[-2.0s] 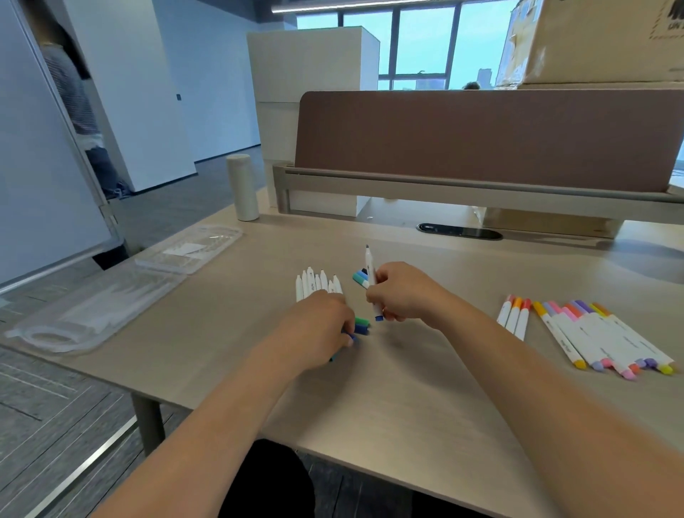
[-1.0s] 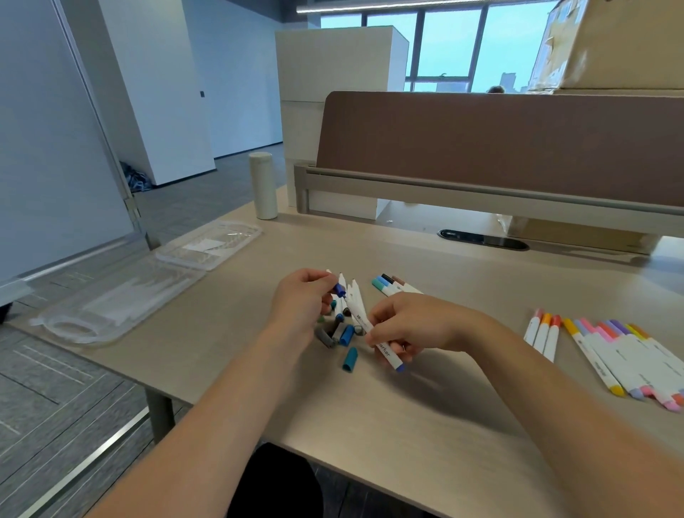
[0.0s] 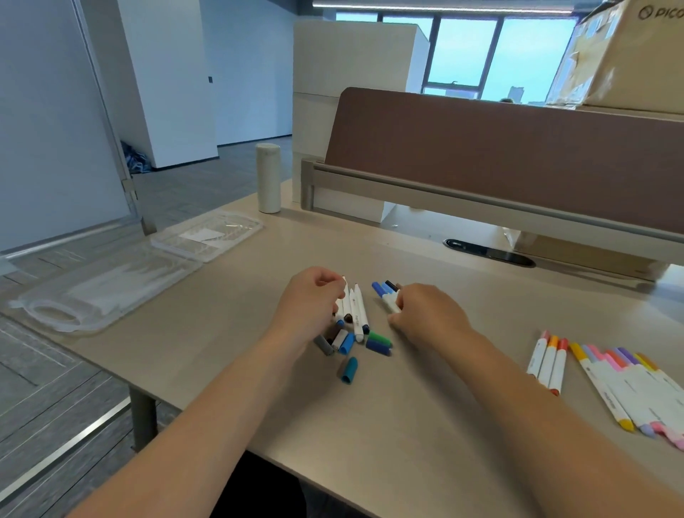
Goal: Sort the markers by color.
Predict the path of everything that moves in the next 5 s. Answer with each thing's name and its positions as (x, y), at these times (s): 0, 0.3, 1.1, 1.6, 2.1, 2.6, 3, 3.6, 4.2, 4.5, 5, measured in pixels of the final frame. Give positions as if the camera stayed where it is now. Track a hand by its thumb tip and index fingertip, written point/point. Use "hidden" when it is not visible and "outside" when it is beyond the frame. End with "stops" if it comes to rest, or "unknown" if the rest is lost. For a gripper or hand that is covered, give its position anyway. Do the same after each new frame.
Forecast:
white marker with royal blue end: (397, 309) (399, 312) (405, 321) (405, 321) hidden hidden hidden hidden hidden hidden hidden
white marker with navy end: (360, 308) (360, 308) (386, 292) (408, 302) (400, 314) (389, 325) (392, 329) (394, 325) (401, 316) (397, 320) (390, 325)
navy cap: (378, 348) (378, 348) (378, 348) (367, 332) (355, 315) (341, 295) (353, 289) (364, 293) (381, 295) (362, 300) (362, 300)
left hand: (339, 276)/(346, 279) (333, 276)/(342, 280) (370, 323)/(376, 330) (391, 350)/(380, 348) (350, 275)/(358, 271) (339, 280)/(342, 283) (344, 285)/(357, 288) (349, 277)/(357, 282) (333, 274)/(345, 274) (323, 282)/(332, 288) (322, 297)/(328, 302)
right hand: (396, 312)/(403, 315) (381, 296)/(380, 303) (382, 300)/(393, 307) (401, 304)/(404, 304) (395, 310)/(394, 314) (378, 321)/(377, 323) (379, 324)/(379, 324) (378, 315)/(379, 321) (397, 300)/(407, 311) (380, 291)/(385, 299) (358, 319)/(362, 320)

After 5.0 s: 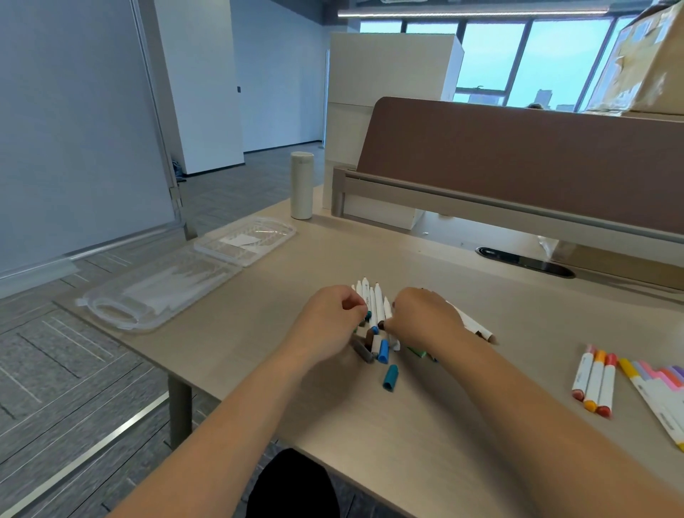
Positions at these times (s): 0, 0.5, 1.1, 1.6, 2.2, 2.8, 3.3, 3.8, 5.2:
white marker with pale grey end: (390, 321) (397, 310) (414, 304) (409, 318) (410, 331) (417, 327) (433, 319) hidden hidden
pale grey cap: (376, 345) hidden hidden (366, 290) (372, 304) (386, 302) (414, 304) hidden hidden
white marker with brown end: (379, 305) (379, 305) (379, 305) (379, 305) (379, 305) (379, 305) (379, 305) (382, 306) (421, 306)
brown cap: (369, 339) (369, 339) (369, 339) (369, 339) (369, 339) (369, 339) (369, 339) (369, 339) (372, 303)
left hand: (362, 304)/(368, 308) (375, 341)/(383, 324) (380, 318)/(381, 309) (354, 292)/(365, 291) (368, 298)/(376, 304) (375, 291)/(383, 297) (364, 300)/(369, 309) (364, 312)/(356, 319) (364, 304)/(367, 313)
right hand: (395, 326)/(399, 327) (395, 315)/(409, 320) (407, 309)/(417, 320) (399, 321)/(400, 323) (397, 329)/(398, 339) (400, 318)/(408, 336) (437, 317)/(443, 321) (395, 308)/(393, 311) (410, 309)/(413, 317)

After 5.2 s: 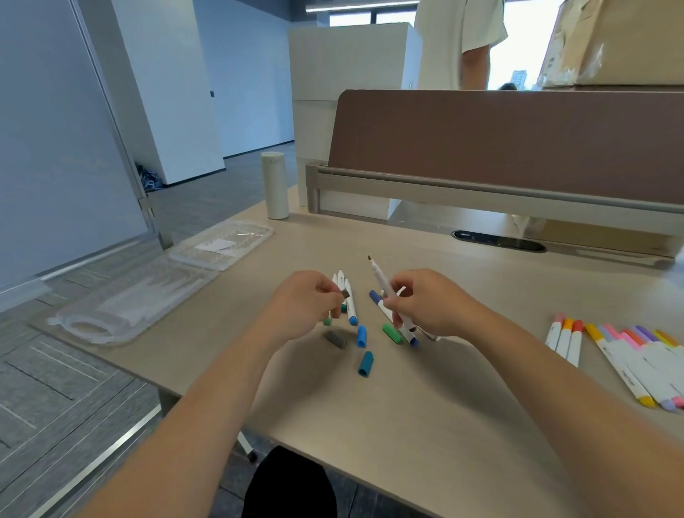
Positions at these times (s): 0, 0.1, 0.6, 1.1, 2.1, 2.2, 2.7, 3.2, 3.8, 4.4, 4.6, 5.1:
white marker with brown end: (390, 293) (386, 301) (378, 314) (382, 318) (405, 318) (400, 314) hidden hidden hidden hidden hidden hidden
brown cap: (343, 294) (342, 288) (344, 290) (348, 298) (381, 294) (380, 295) hidden hidden (380, 295) stops
white marker with bright blue end: (351, 302) (351, 302) (351, 302) (351, 302) (351, 302) (351, 302) (334, 287) (364, 285) (394, 302) (380, 333) (382, 332) (378, 312)
bright blue cap: (361, 336) (361, 336) (361, 336) (361, 336) (361, 336) (361, 336) (361, 336) (361, 336) (360, 318) (344, 292) (347, 297) (349, 284)
left hand: (336, 296)/(339, 304) (333, 290)/(340, 293) (335, 288)/(343, 289) (343, 291)/(351, 296) (343, 281)/(353, 285) (340, 279)/(349, 283) (320, 278)/(329, 284) (350, 315)/(351, 310) (361, 324)/(363, 311) (338, 281)/(338, 283) (341, 282)/(340, 287) (338, 271)/(343, 270)
right hand: (381, 297)/(384, 303) (380, 309)/(378, 309) (377, 321)/(374, 325) (370, 317)/(371, 328) (405, 304)/(412, 310) (403, 300)/(411, 305) (349, 307)/(352, 308) (368, 303)/(373, 301) (381, 300)/(397, 318) (366, 335)/(372, 345) (367, 331)/(374, 341) (362, 313)/(377, 323)

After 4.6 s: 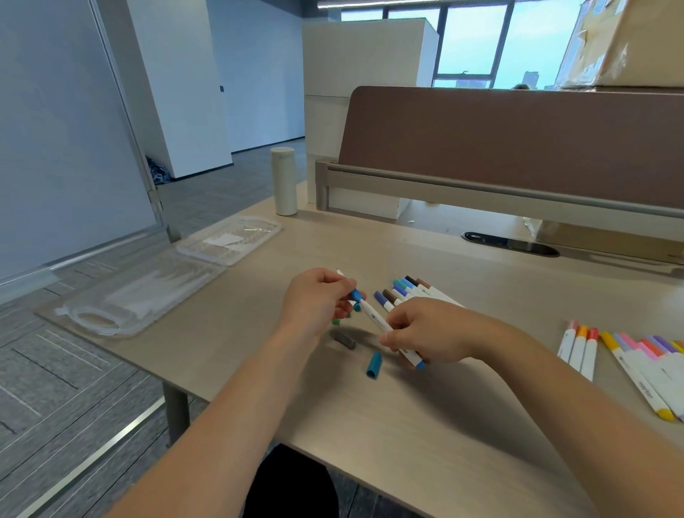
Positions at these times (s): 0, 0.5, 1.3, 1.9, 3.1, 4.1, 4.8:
white marker with bright blue end: (392, 333) (389, 313) (379, 303) (380, 317) stops
bright blue cap: (356, 296) (359, 283) (359, 279) hidden (373, 283) stops
white marker with dark teal end: (344, 285) (344, 285) (344, 285) (337, 278) (471, 307) (464, 363) (474, 370)
green cap: (401, 336) (401, 336) (401, 336) (401, 336) (402, 341) (413, 304) (411, 352)
left hand: (350, 281)/(349, 286) (348, 269)/(353, 269) (319, 274)/(334, 278) (311, 273)/(323, 279) (398, 335)/(393, 338) (408, 299)/(408, 293) (413, 328)/(404, 335)
right hand: (376, 332)/(382, 342) (371, 313)/(386, 323) (376, 290)/(381, 291) (352, 299)/(358, 291) (467, 314)/(459, 318) (451, 371)/(460, 365) (462, 367)/(482, 361)

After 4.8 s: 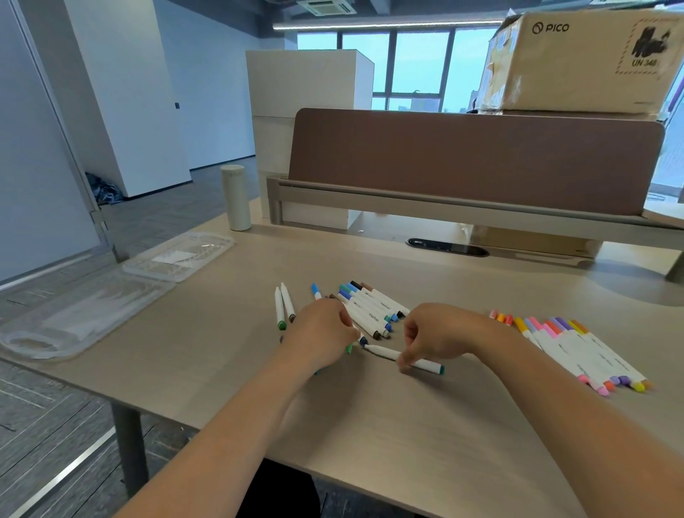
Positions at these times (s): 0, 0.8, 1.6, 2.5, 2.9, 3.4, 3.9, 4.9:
white marker with mint end: (374, 305) (366, 304) (373, 315) (366, 312) (387, 312) (391, 308) (387, 314) (380, 327)
mint green cap: (345, 287) (342, 287) (338, 301) (349, 306) (341, 303) (353, 323) (352, 348) (351, 364)
left hand: (351, 327)/(344, 333) (329, 294)/(330, 306) (335, 285)/(341, 302) (348, 295)/(349, 306) (328, 295)/(331, 299) (338, 316)/(341, 318) (346, 339)/(348, 340) (324, 317)/(325, 329)
right hand: (395, 358)/(412, 351) (374, 300)/(376, 300) (372, 314)/(379, 317) (352, 306)/(355, 317) (378, 323)/(381, 317) (394, 304)/(389, 308) (393, 316)/(389, 313) (389, 323)/(395, 323)

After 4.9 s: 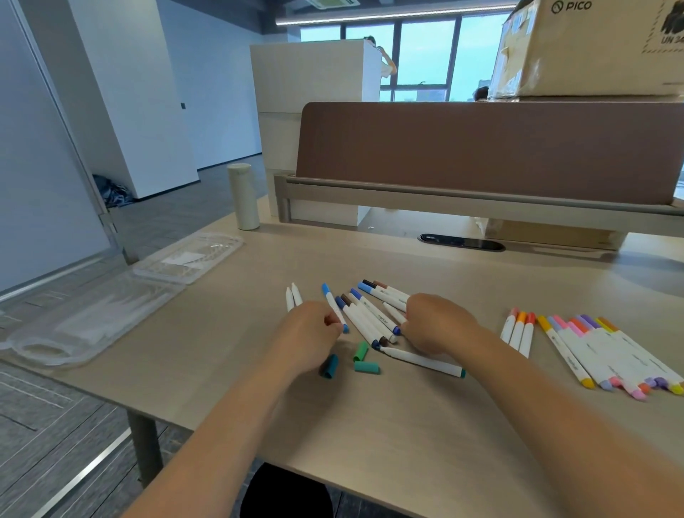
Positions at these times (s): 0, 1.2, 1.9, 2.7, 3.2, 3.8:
white marker with dark teal end: (422, 362) (421, 361) (417, 362) (393, 369) (391, 360) (402, 317)
dark teal cap: (330, 366) hidden (335, 331) (347, 324) (350, 325) (366, 287)
left hand: (338, 319)/(339, 331) (335, 360)/(336, 356) (329, 329)/(335, 322) (338, 320)/(339, 315) (340, 318)/(340, 315) (340, 293)/(349, 279)
right hand: (404, 324)/(411, 323) (412, 343)/(414, 341) (404, 359)/(411, 359) (382, 371)/(383, 362) (376, 356)/(377, 353) (386, 305)/(389, 311)

